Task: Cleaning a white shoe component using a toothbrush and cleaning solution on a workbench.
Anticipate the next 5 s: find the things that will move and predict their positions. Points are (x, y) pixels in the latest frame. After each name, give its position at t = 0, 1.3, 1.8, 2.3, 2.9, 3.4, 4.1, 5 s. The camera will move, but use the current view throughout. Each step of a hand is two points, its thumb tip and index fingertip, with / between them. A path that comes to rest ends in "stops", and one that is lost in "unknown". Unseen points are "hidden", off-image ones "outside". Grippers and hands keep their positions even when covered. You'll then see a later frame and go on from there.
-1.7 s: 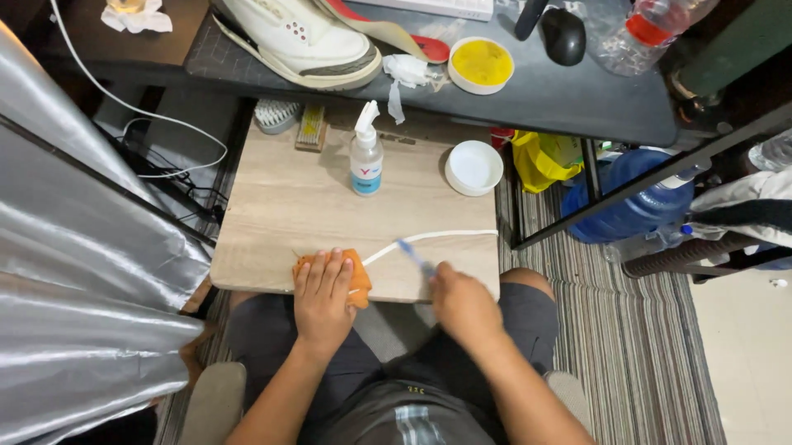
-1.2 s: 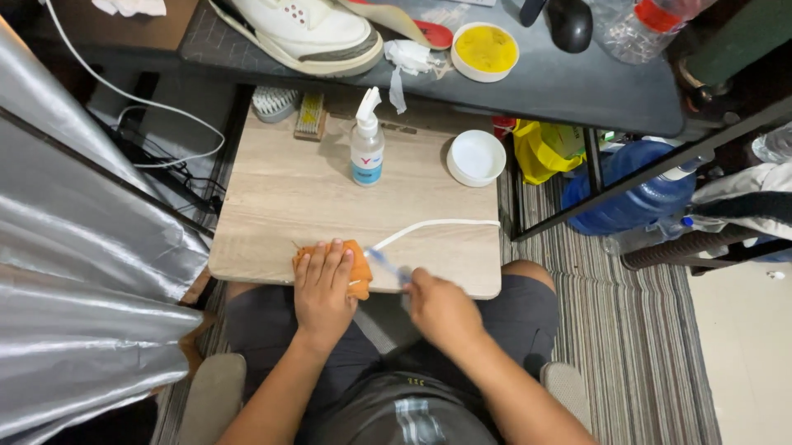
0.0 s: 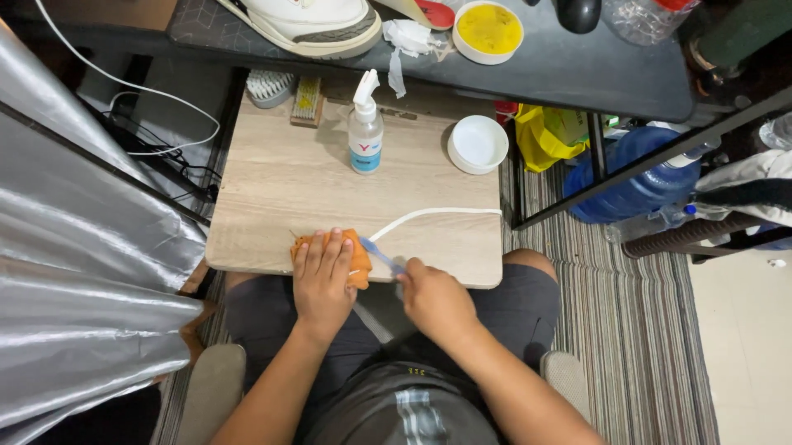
blue toothbrush: (385, 258) (385, 257) (420, 236) (437, 226) (425, 225) (396, 249) (413, 237) (437, 226)
right hand: (406, 276)/(414, 279) (406, 277)/(415, 277) (434, 258)/(446, 268) (449, 254)/(461, 263) (437, 252)/(452, 262) (415, 271)/(429, 280) (429, 262)/(441, 271) (447, 251)/(461, 261)

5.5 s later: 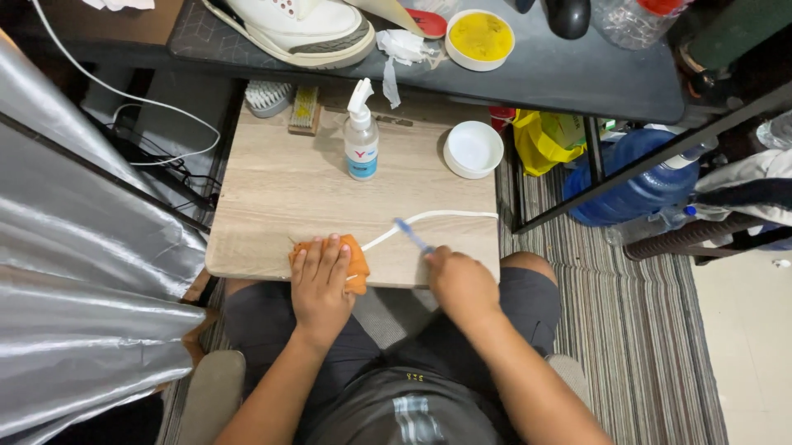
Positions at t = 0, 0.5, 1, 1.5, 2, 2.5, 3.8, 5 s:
blue toothbrush: (415, 237) (392, 253) (398, 245) (423, 234) (383, 260) (436, 226) (428, 235) (389, 256)
right hand: (429, 262)/(444, 271) (414, 274)/(428, 280) (415, 272)/(429, 278) (438, 262)/(451, 270) (399, 282)/(415, 290) (446, 253)/(459, 263) (439, 260)/(453, 269) (404, 277)/(419, 281)

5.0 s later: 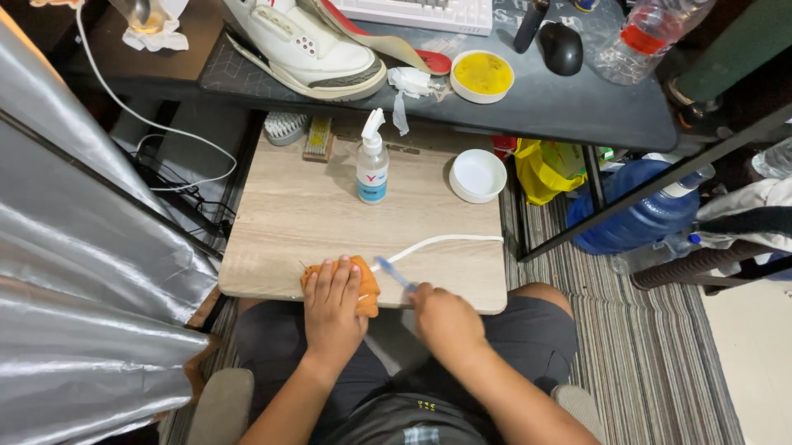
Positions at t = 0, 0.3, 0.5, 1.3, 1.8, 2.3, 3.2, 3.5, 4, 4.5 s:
blue toothbrush: (398, 277) (440, 250) (401, 274) (388, 284) (432, 256) (407, 271) (435, 257) (403, 276) (441, 253) (409, 269)
right hand: (414, 297)/(428, 302) (451, 276)/(463, 284) (419, 295)/(433, 303) (405, 303)/(421, 308) (443, 278)/(456, 288) (424, 295)/(436, 302) (448, 278)/(457, 288) (420, 297)/(434, 303) (450, 276)/(460, 286) (425, 292)/(439, 299)

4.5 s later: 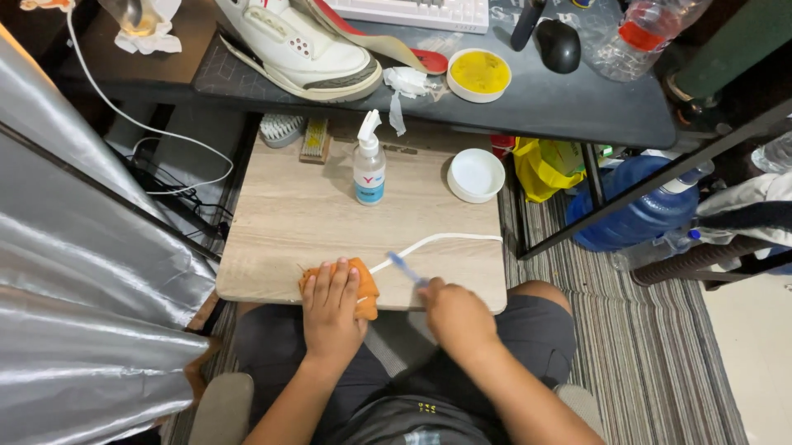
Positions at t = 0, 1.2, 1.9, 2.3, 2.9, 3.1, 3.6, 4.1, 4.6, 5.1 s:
blue toothbrush: (408, 271) (388, 285) (387, 284) (415, 263) (410, 264) (384, 285) (419, 260) (405, 274) (384, 288) (412, 262)
right hand: (425, 295)/(439, 301) (406, 304)/(420, 311) (404, 305)/(415, 307) (428, 284)/(439, 293) (422, 285)/(430, 296) (394, 299)/(402, 313) (429, 279)/(440, 294) (417, 291)/(427, 303) (396, 304)/(408, 316) (425, 281)/(437, 294)

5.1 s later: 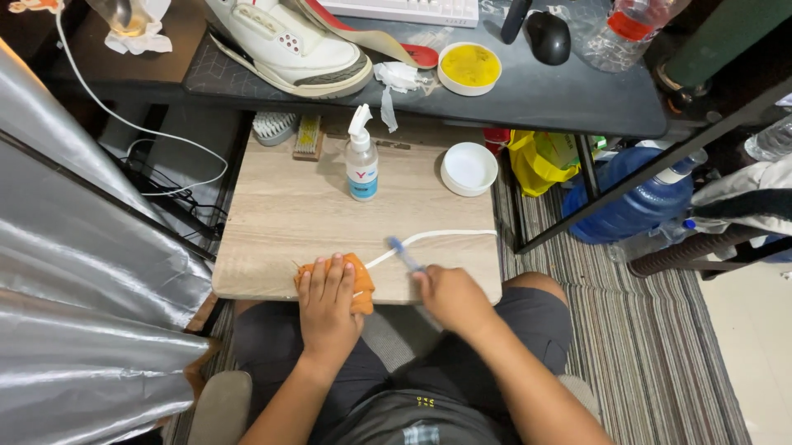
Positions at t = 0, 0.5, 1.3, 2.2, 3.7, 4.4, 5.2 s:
blue toothbrush: (406, 257) (404, 264) (421, 252) (433, 246) (426, 249) (425, 253) (413, 259)
left hand: (348, 305)/(350, 267) (348, 307)/(350, 268) (348, 308)/(350, 266) (347, 304)/(351, 267) (348, 304)/(351, 267) (349, 304)/(351, 266) (373, 305)/(350, 265)
right hand: (419, 275)/(431, 289) (416, 279)/(429, 292) (431, 271)/(443, 284) (440, 264)/(451, 278) (431, 267)/(441, 283) (433, 272)/(441, 284) (426, 273)/(435, 289)

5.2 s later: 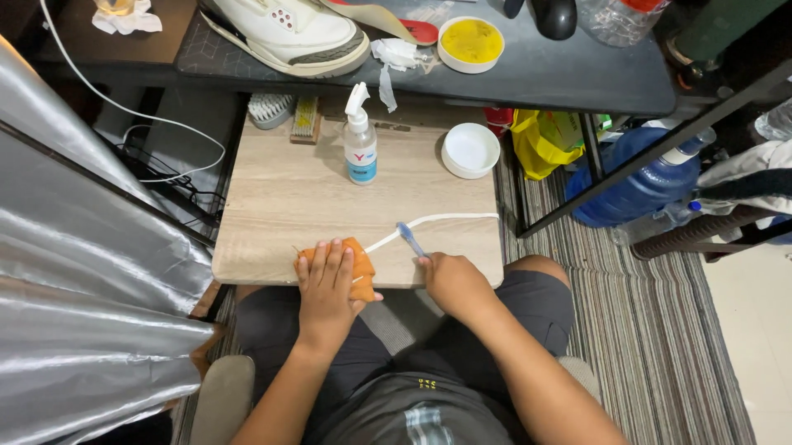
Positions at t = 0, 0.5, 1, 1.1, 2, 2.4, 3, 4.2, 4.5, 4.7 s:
blue toothbrush: (413, 244) (414, 243) (414, 244) (412, 243) (391, 258) (417, 242) (395, 256) (421, 238) (382, 268) (384, 264)
left hand: (373, 289)/(349, 250) (345, 270)/(327, 245) (362, 276)/(343, 247) (374, 283)/(347, 251) (351, 275)/(349, 251) (349, 277)/(350, 252) (349, 278)/(349, 253) (353, 289)/(351, 250) stops
right hand: (426, 257)/(436, 273) (425, 259)/(437, 273) (425, 259)/(437, 274) (423, 261)/(435, 274) (404, 273)/(419, 285) (425, 258)/(439, 273) (405, 272)/(423, 285) (429, 267)/(436, 270) (397, 288)/(408, 292) (399, 283)/(410, 288)

